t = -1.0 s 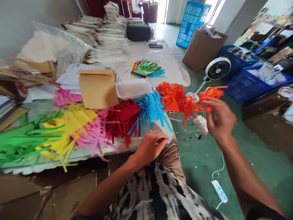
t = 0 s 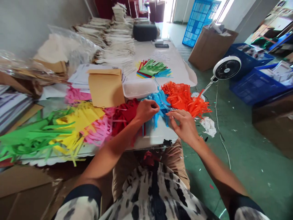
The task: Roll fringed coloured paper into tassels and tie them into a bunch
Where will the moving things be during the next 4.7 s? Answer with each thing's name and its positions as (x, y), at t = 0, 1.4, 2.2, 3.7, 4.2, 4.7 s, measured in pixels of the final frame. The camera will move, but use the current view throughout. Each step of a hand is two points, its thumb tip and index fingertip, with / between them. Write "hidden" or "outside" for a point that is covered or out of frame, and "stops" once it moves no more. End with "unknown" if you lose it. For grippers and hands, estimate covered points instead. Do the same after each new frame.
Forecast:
blue fringed paper sheet: hidden (157, 105) (202, 87) (154, 141) (158, 139) (158, 140)
left hand: (157, 108)/(159, 109) (149, 105)/(154, 101) (140, 101)/(145, 97) (139, 144)/(136, 139) (157, 151)/(164, 141) (154, 146)/(155, 143)
right hand: (170, 117)/(164, 116) (162, 100)/(160, 99) (235, 79)/(232, 77) (177, 139)/(179, 137) (182, 142)/(180, 130) (172, 143)/(169, 143)

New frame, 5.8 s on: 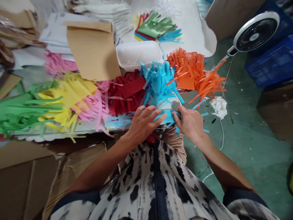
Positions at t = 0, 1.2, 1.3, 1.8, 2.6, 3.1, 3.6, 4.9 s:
left hand: (157, 119)/(167, 117) (163, 125)/(168, 118) (162, 124)/(167, 118) (162, 120)/(165, 118) (152, 115)/(148, 116) (153, 114)/(150, 112) (156, 121)/(161, 120) (157, 117)/(157, 118)
right hand: (174, 112)/(178, 114) (178, 123)/(173, 119) (173, 124)/(169, 118) (171, 118)/(168, 117) (172, 113)/(174, 114) (173, 115)/(167, 111) (179, 123)/(172, 119) (170, 114)/(169, 115)

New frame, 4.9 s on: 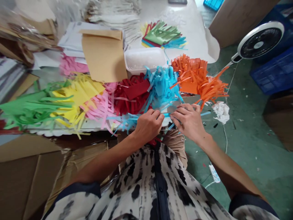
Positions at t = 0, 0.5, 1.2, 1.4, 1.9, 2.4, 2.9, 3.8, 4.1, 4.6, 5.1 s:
blue fringed paper sheet: (166, 114) (164, 115) (161, 116) (163, 115) (165, 115) (163, 114) (165, 113) (159, 133) (160, 132) (157, 132) (144, 124)
left hand: (159, 119)/(160, 120) (155, 116)/(152, 117) (148, 116)/(152, 119) (148, 117)/(152, 116) (160, 115)/(160, 115) (156, 112)/(152, 113) (159, 120)/(162, 118) (158, 137)/(159, 135) (163, 136)/(162, 136) (166, 119)/(161, 120) (148, 109)/(145, 111)
right hand: (172, 117)/(171, 117) (172, 113)/(175, 114) (177, 120)/(171, 118) (178, 122)/(173, 120) (169, 117)/(170, 116) (172, 113)/(174, 115) (173, 117)/(167, 114) (164, 130)/(159, 133) (166, 126)/(164, 128) (161, 113)/(163, 117) (154, 68)/(151, 73)

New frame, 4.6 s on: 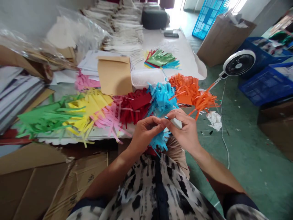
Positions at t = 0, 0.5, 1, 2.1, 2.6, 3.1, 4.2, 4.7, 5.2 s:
blue fringed paper sheet: (160, 136) (149, 130) (136, 127) (148, 140) (147, 141) (146, 141) (171, 132) (218, 91) (204, 92)
left hand: (167, 124)/(163, 126) (152, 117)/(149, 119) (138, 115)/(139, 116) (156, 128)/(155, 130) (155, 128)/(153, 131) (156, 129)/(155, 130) (169, 134)/(166, 143) (178, 133)/(180, 125) (160, 106)/(163, 104)
right hand: (163, 120)/(165, 123) (157, 85)/(154, 89) (155, 80)/(155, 80) (155, 122)/(154, 122) (154, 125)/(152, 125) (155, 124)/(154, 124) (177, 123)/(177, 125) (242, 94)/(238, 84) (192, 118)/(185, 114)

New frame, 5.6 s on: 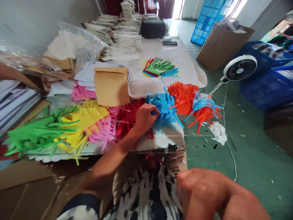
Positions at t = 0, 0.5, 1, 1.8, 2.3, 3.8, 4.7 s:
blue fringed paper sheet: hidden (158, 109) (159, 109) (166, 103) (251, 73) (167, 148) (170, 143)
left hand: (158, 113)/(159, 114) (160, 111)/(160, 111) (156, 109)/(156, 109) (158, 112)/(153, 109) (158, 113)/(152, 106) (144, 144)/(154, 144) (160, 159)/(168, 148)

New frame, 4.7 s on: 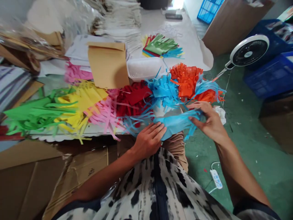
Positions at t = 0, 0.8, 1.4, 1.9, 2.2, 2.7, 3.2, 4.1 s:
blue fringed paper sheet: (170, 124) (166, 128) (163, 125) (163, 125) (163, 125) (165, 124) (167, 123) (163, 123)
left hand: (160, 139)/(168, 130) (158, 139)/(165, 136) (156, 127)/(154, 126) (154, 125)/(151, 127) (153, 124)/(151, 125) (167, 139)/(169, 127) (164, 137)/(167, 128) (153, 136)/(160, 128)
right hand: (189, 118)/(188, 108) (177, 138)/(169, 129) (172, 123)/(174, 124) (170, 122)/(174, 125) (171, 122)/(175, 125) (171, 122)/(175, 124) (178, 120)/(179, 117) (175, 133)/(169, 128)

